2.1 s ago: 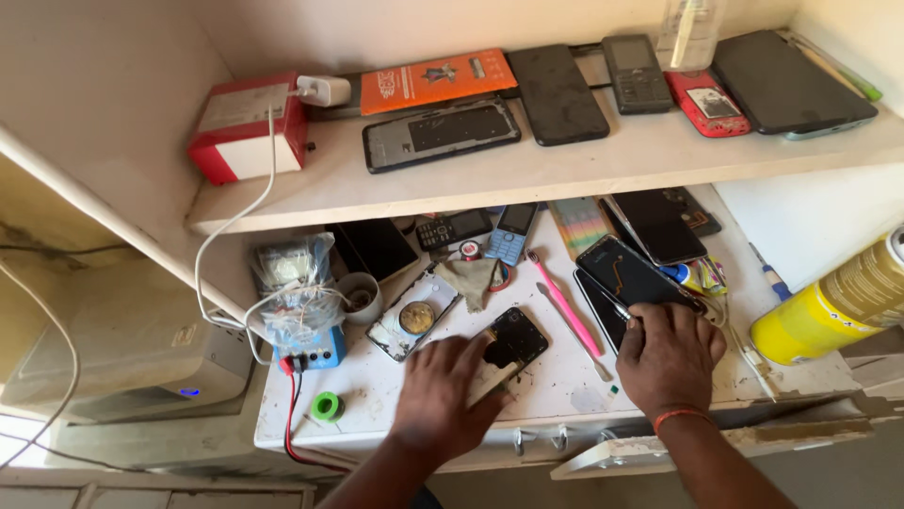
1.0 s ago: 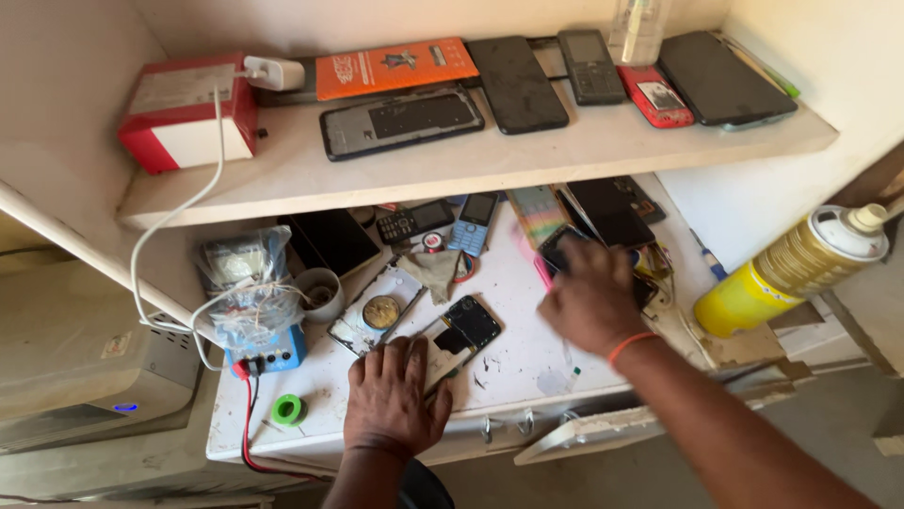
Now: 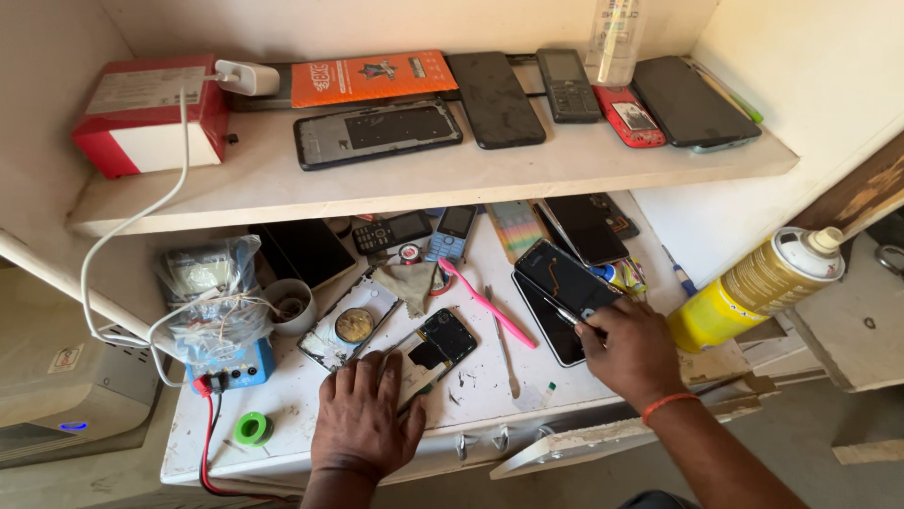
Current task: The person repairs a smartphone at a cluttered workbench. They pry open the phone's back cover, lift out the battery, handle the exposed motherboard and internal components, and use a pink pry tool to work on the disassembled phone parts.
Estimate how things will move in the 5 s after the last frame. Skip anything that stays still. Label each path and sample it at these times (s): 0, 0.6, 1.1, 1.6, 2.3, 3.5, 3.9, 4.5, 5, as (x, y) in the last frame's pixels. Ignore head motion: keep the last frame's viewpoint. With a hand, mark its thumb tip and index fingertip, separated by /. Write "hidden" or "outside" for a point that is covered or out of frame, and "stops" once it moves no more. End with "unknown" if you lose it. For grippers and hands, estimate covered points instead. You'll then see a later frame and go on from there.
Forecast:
black phone back cover with orange flex cable: (571, 286) (568, 286) (558, 282) (550, 284) (452, 354) (436, 355) stops
left hand: (419, 402)/(392, 347) (418, 401)/(393, 348) (419, 400)/(390, 351) (417, 400)/(389, 353) (409, 395)/(384, 364) (406, 390)/(382, 372) stops
right hand: (579, 329)/(594, 330) (566, 317)/(574, 315) (558, 316)/(568, 315) (563, 313)/(568, 313) (494, 372)/(490, 368) (451, 386)/(456, 356) (430, 388)/(430, 378) (424, 378)/(424, 367) (485, 345)/(487, 346)

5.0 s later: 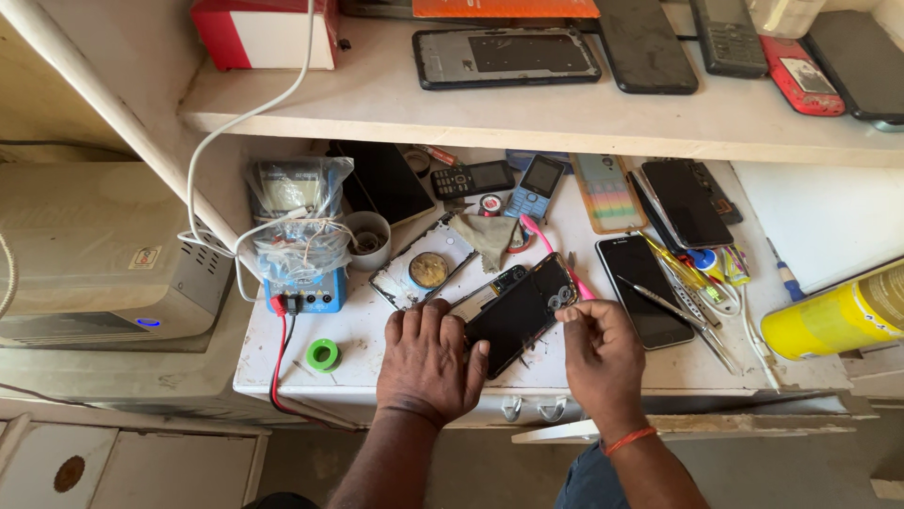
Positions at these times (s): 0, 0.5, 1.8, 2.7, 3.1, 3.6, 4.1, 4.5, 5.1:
right hand: (567, 313)/(568, 314) (553, 346)/(549, 329) (537, 344)/(523, 322) (563, 359)/(560, 348) (563, 351)/(563, 335) (561, 384)/(550, 374) (570, 359)/(569, 341) (539, 367)/(551, 340) (561, 351)/(565, 331)

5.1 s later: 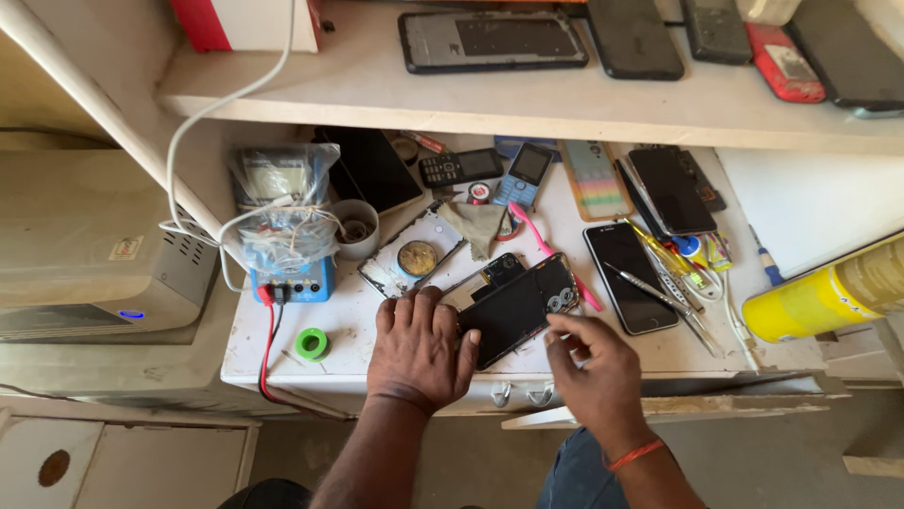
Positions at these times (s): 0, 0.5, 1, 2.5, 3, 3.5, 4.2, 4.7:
black phone back cover with orange flex cable: (518, 311) (543, 311) (587, 361) (602, 425) (599, 451) (588, 449) (594, 482) (595, 496)
left hand: (475, 335)/(447, 310) (494, 345)/(480, 332) (555, 450)/(530, 436) outside/(551, 467) outside outside outside outside
right hand: (549, 337)/(553, 317) (519, 348)/(539, 325) (585, 399)/(600, 360) (656, 465)/(656, 406) (671, 460)/(669, 412) (658, 453)/(654, 416) (658, 464)/(656, 434) (645, 466)/(644, 437)

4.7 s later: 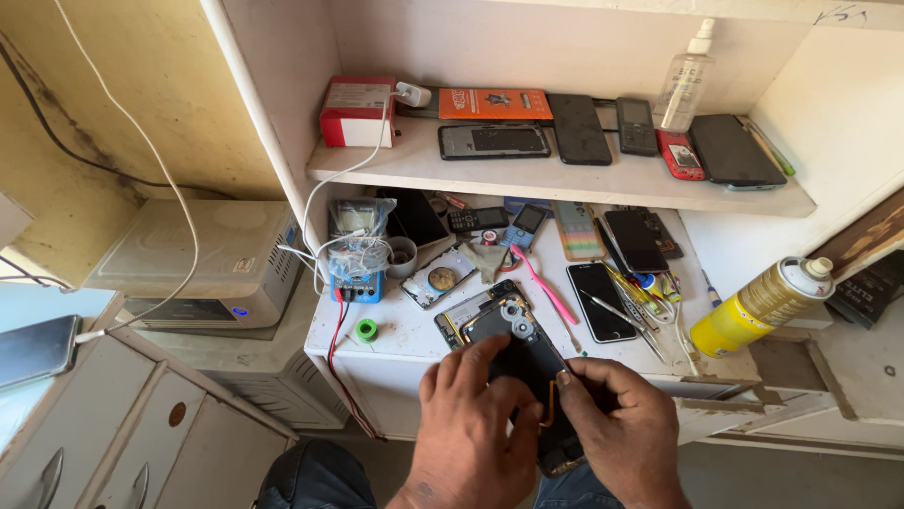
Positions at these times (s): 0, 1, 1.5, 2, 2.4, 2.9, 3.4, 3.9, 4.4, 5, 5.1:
black phone back cover with orange flex cable: (528, 383) (518, 404) (514, 407) (511, 413) stops
left hand: (532, 418)/(526, 407) (522, 446)/(517, 434) (513, 410)/(505, 407) (503, 400)/(507, 389) (515, 406)/(505, 384) (512, 400)/(455, 307) (515, 395)/(461, 337) (516, 398)/(463, 341) (508, 381)/(471, 361) (485, 364)/(470, 356) (470, 356)/(471, 355)
right hand: (565, 381)/(568, 367) (549, 388)/(546, 384) (545, 397)/(541, 387) (542, 405)/(539, 394) (541, 406)/(538, 395) (543, 407)/(539, 396) (565, 407)/(549, 400) (538, 417)/(539, 414) (536, 418)/(542, 416) (547, 415)/(541, 401) (547, 415)/(541, 401)

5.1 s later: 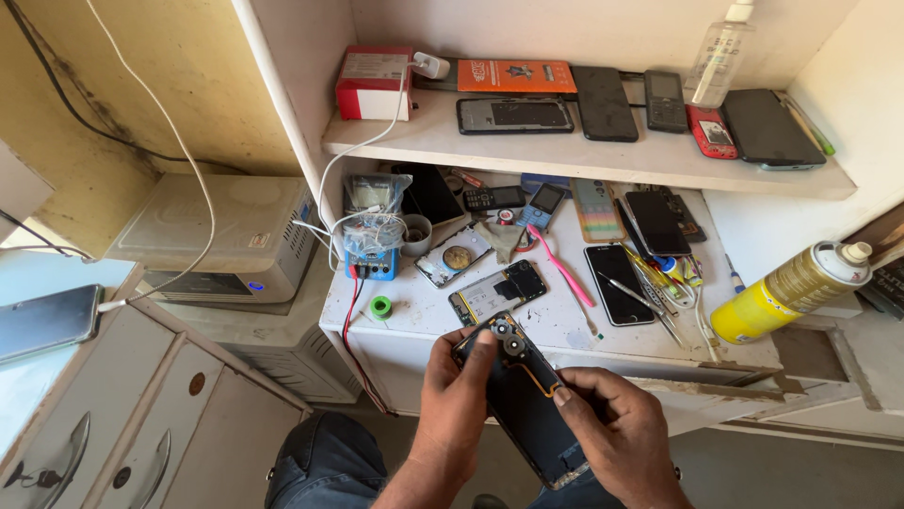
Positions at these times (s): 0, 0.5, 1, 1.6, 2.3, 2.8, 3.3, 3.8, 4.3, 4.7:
black phone back cover with orange flex cable: (527, 399) (522, 410) (506, 429) (496, 425) (486, 363) (474, 278) (506, 287) (498, 265) (466, 263) (469, 257)
left hand: (486, 334)/(487, 334) (512, 369)/(485, 349) (507, 397)/(485, 384) (500, 394)/(479, 383) (486, 392)/(476, 373) (465, 295)/(463, 280) (480, 309)/(494, 288) (480, 276)/(484, 264) (458, 263)/(445, 254) (469, 281)/(453, 253)
right hand: (562, 396)/(557, 382) (549, 399)/(547, 389) (529, 429)/(527, 423) (510, 430)/(512, 434) (511, 366)/(505, 367) (530, 394)/(524, 399) (519, 414)/(513, 424) (518, 417)/(512, 426) (521, 409)/(518, 412) (511, 288)/(520, 274)

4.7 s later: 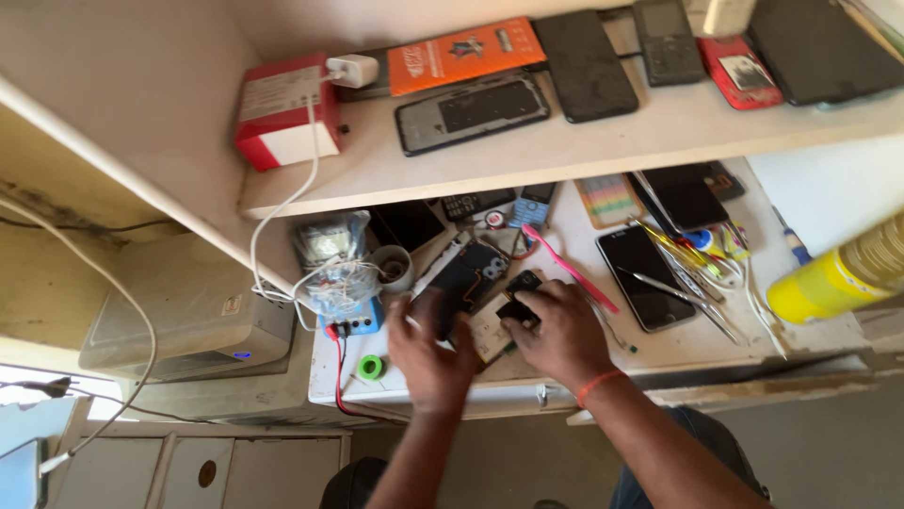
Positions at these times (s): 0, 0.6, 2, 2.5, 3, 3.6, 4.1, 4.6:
metal tweezers: (662, 286) (662, 286) (626, 300) (589, 276) (582, 277) (578, 281) (559, 287) (559, 283)
left hand: (463, 322)/(436, 294) (486, 347)/(476, 327) (492, 351)/(475, 310) stops
right hand: (513, 322)/(521, 303) (525, 298)/(533, 297) (606, 294)/(606, 283) (581, 280)/(587, 269) (578, 278)/(583, 256) (561, 280)/(574, 272) (558, 289)/(567, 285) (555, 286)/(554, 278)

